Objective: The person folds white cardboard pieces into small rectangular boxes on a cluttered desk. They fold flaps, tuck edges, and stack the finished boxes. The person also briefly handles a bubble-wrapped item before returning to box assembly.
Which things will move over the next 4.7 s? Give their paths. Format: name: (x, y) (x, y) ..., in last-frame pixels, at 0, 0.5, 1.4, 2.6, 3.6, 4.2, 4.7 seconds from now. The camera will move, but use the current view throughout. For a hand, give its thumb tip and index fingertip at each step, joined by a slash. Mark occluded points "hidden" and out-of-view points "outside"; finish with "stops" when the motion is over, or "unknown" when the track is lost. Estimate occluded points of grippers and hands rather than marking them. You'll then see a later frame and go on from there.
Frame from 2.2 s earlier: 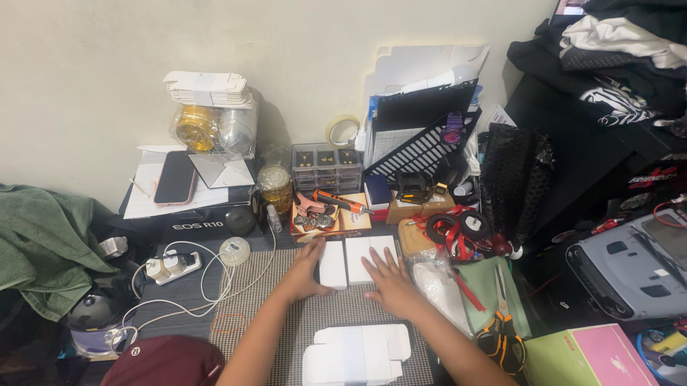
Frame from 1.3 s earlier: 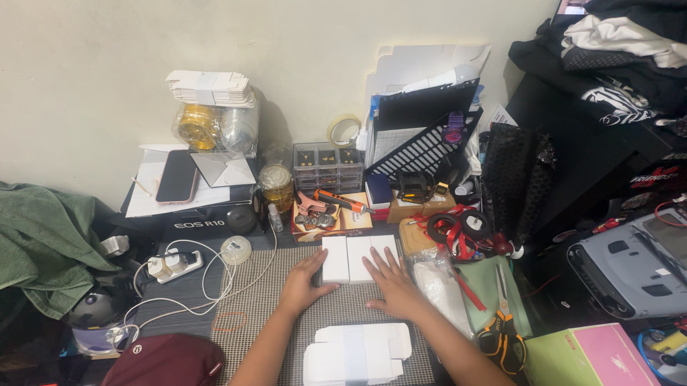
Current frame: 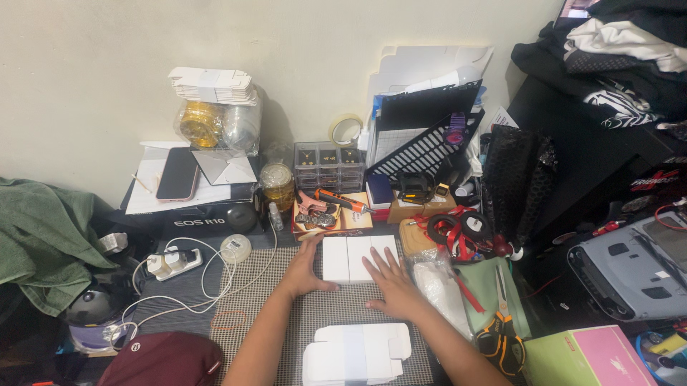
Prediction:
white cardboard box blank: (356, 352) (356, 352) (368, 348) (420, 326) (385, 297) (377, 297) (379, 315)
left hand: (336, 292)/(322, 234) (339, 292)/(320, 233) (354, 382)/(361, 321) (353, 382)/(353, 315) (376, 309)/(387, 317) (382, 330)/(385, 284) (371, 321)/(369, 306)
right hand: (367, 308)/(365, 258) (368, 304)/(365, 258) (384, 381)/(376, 321) (448, 307)/(447, 307) (393, 297)/(412, 254) (397, 305)/(405, 263) (403, 296)/(419, 269)

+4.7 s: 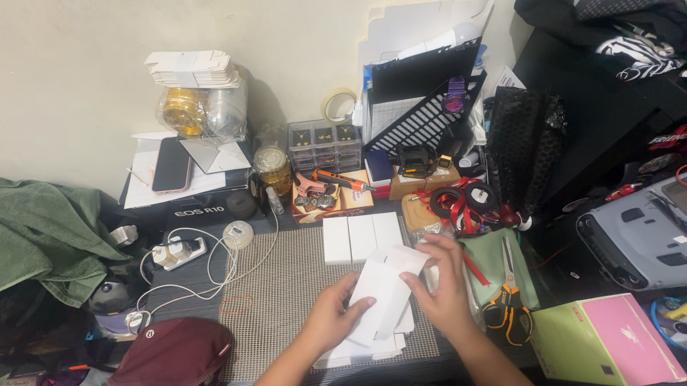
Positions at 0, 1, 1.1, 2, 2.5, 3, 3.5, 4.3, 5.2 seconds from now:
white cardboard box blank: (383, 294) (380, 290) (379, 292) (380, 296) (379, 309) (379, 305) (379, 313) (372, 285) (378, 298)
left hand: (373, 302)/(371, 286) (361, 290)/(362, 288) (363, 293)/(364, 290) (380, 334)/(383, 308) (375, 306)/(379, 311) (363, 296)/(362, 305) (372, 304)/(375, 301) (390, 326)/(342, 251) (387, 329)/(369, 271)
right hand: (404, 275)/(420, 247) (396, 292)/(404, 277) (397, 294)/(406, 283) (397, 301)/(410, 265) (394, 301)/(388, 283) (391, 289)/(383, 278) (398, 277)/(383, 278) (386, 302)/(389, 302) (405, 308)/(399, 302)

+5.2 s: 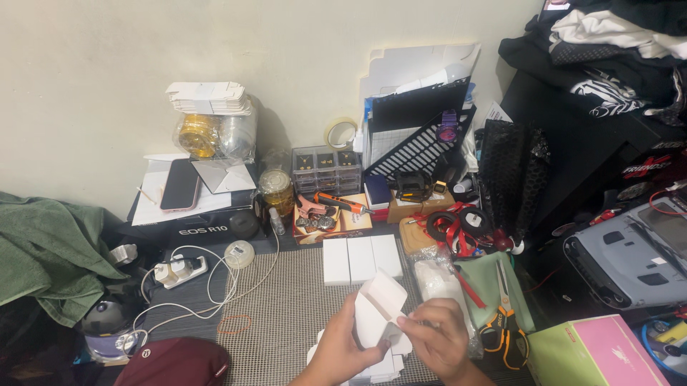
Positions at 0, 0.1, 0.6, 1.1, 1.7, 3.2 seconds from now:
white cardboard box blank: (379, 314) (379, 314) (386, 318) (384, 318) (372, 323) (388, 337)
left hand: (387, 345)/(370, 289) (388, 345)/(370, 289) (390, 352)/(376, 295) (375, 343)/(371, 296) (370, 333)/(384, 317) (379, 364)/(386, 309)
right hand: (404, 325)/(399, 317) (402, 329)/(401, 321) (411, 324)/(416, 321) (403, 331)/(399, 326) (411, 332)/(405, 322) (428, 345)/(426, 340)

